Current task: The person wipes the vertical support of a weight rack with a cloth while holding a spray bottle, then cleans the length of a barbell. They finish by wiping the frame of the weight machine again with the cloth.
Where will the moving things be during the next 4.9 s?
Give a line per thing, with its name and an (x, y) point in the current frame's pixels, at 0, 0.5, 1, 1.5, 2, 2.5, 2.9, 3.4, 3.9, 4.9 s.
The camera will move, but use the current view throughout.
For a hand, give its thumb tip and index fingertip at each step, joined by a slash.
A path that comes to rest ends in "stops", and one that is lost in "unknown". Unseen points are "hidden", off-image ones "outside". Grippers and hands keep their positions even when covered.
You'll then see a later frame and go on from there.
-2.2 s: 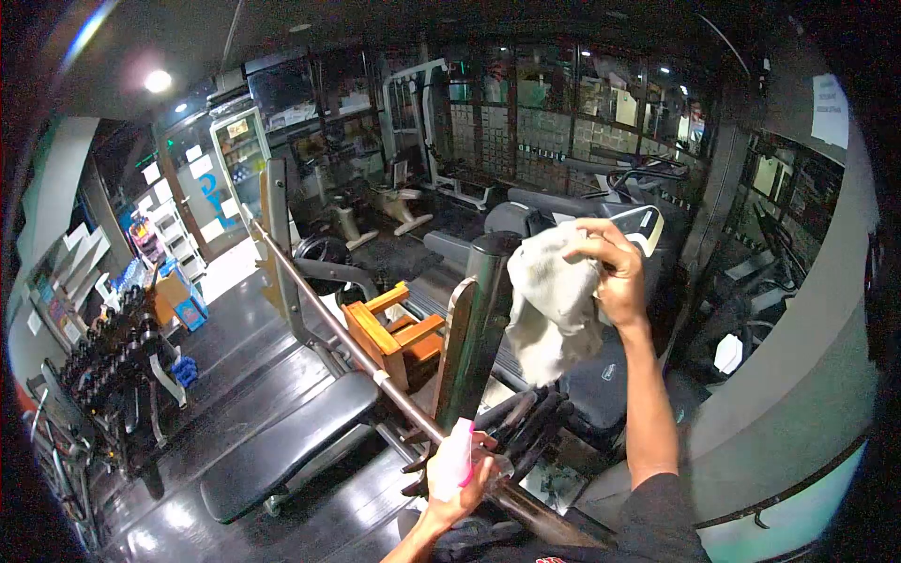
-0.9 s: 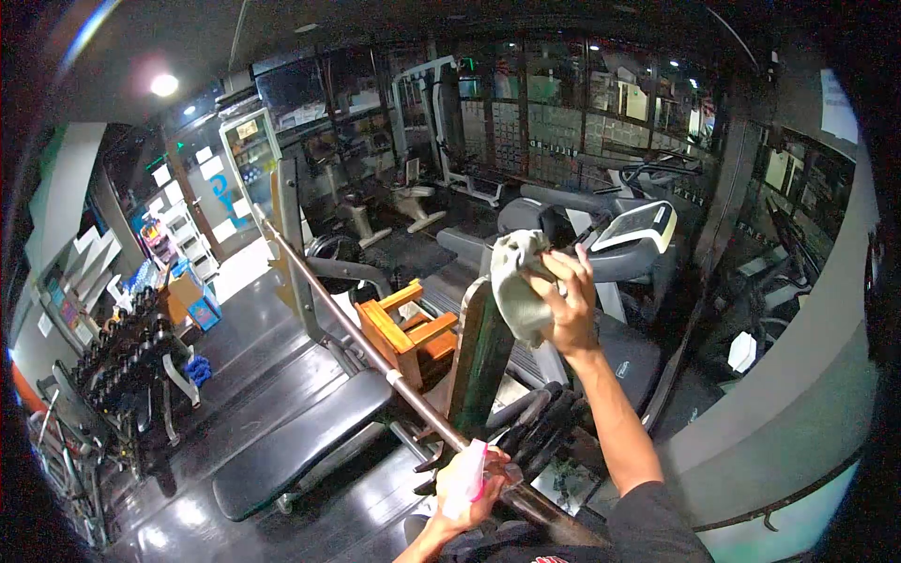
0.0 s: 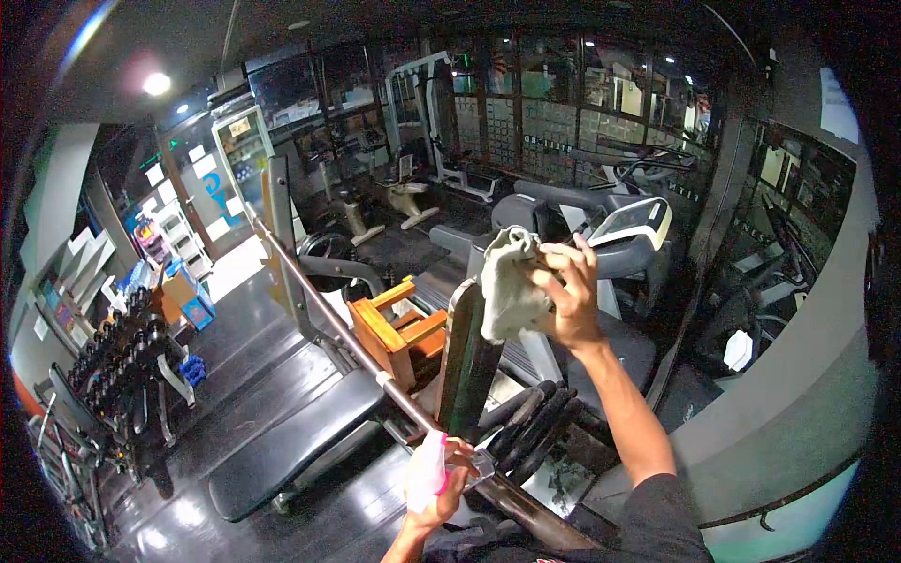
off-white cleaning cloth: (510, 281) (471, 299) (466, 306) (542, 329) (530, 335) (517, 318) (545, 271) (564, 299) (553, 289) (457, 361)
right hand: (529, 296)/(530, 266) (498, 313)/(476, 282) (462, 335)/(465, 293) (514, 351)/(519, 326) (529, 339)/(531, 309) (515, 318)/(519, 295) (532, 285)/(530, 267) (560, 303)/(568, 280) (554, 298)/(558, 263) (471, 367)/(461, 339)

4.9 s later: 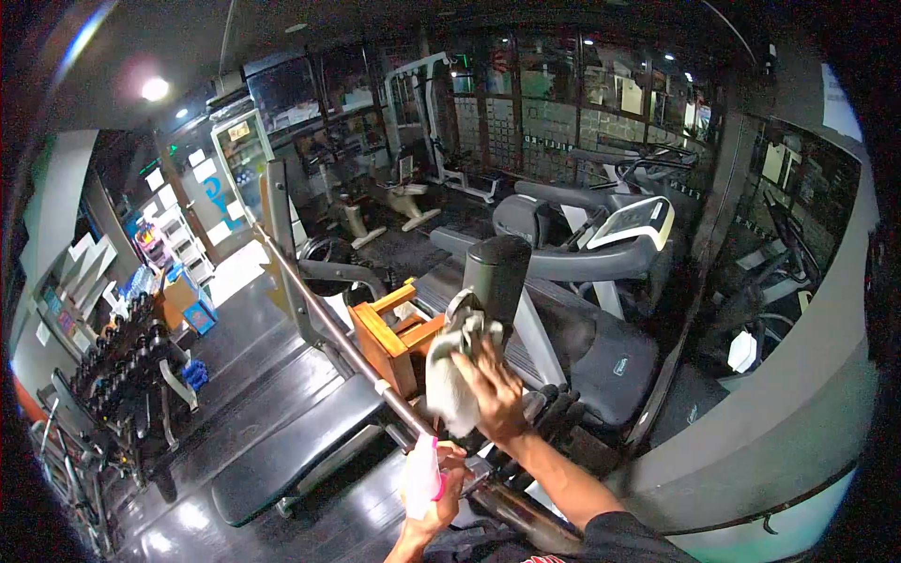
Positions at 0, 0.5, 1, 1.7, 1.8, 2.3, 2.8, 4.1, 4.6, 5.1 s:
off-white cleaning cloth: (455, 372) (513, 353) (489, 387) (521, 367) (515, 394) (538, 348) (460, 339) (526, 379) (485, 393) (466, 386)
spray bottle with pink and white nozzle: (425, 473) (428, 485) (423, 489) (416, 492) (420, 489) (418, 493) (425, 492) (419, 497) stops
left hand: (462, 464)/(452, 446) (468, 472)/(459, 456) (462, 475)/(458, 458) (455, 478)/(448, 461) (457, 476)/(452, 462) (457, 478)/(454, 467) (464, 477)/(458, 464) (456, 481)/(454, 472) (461, 485)/(458, 470) (462, 488)/(452, 473)
right hand: (469, 378)/(458, 350) (496, 360)/(508, 323) (496, 382)/(493, 370) (514, 378)/(514, 358) (518, 389)/(513, 373) (530, 355)/(523, 356) (486, 345)/(480, 335) (521, 375)/(515, 351) (493, 390)/(488, 377) (488, 388)/(481, 380)

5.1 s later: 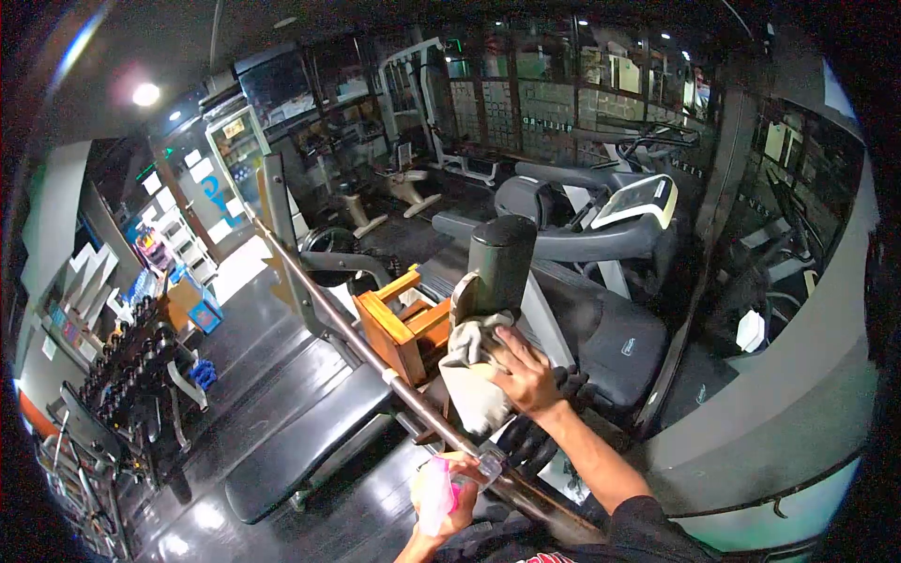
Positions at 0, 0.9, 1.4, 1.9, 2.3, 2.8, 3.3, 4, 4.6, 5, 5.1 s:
off-white cleaning cloth: (474, 372) (550, 326) (512, 308) (489, 412) (466, 302) (499, 415) (467, 335) (482, 317) (529, 370) (473, 379) (490, 389)
right hand: (497, 374)/(490, 365) (529, 333)/(534, 310) (488, 314)/(502, 287) (503, 405)/(492, 393) (480, 328)/(472, 302) (507, 416)/(506, 399) (474, 358)/(458, 342) (492, 352)/(488, 316) (516, 384)/(535, 351) (478, 385)/(472, 370) (494, 385)/(495, 367)

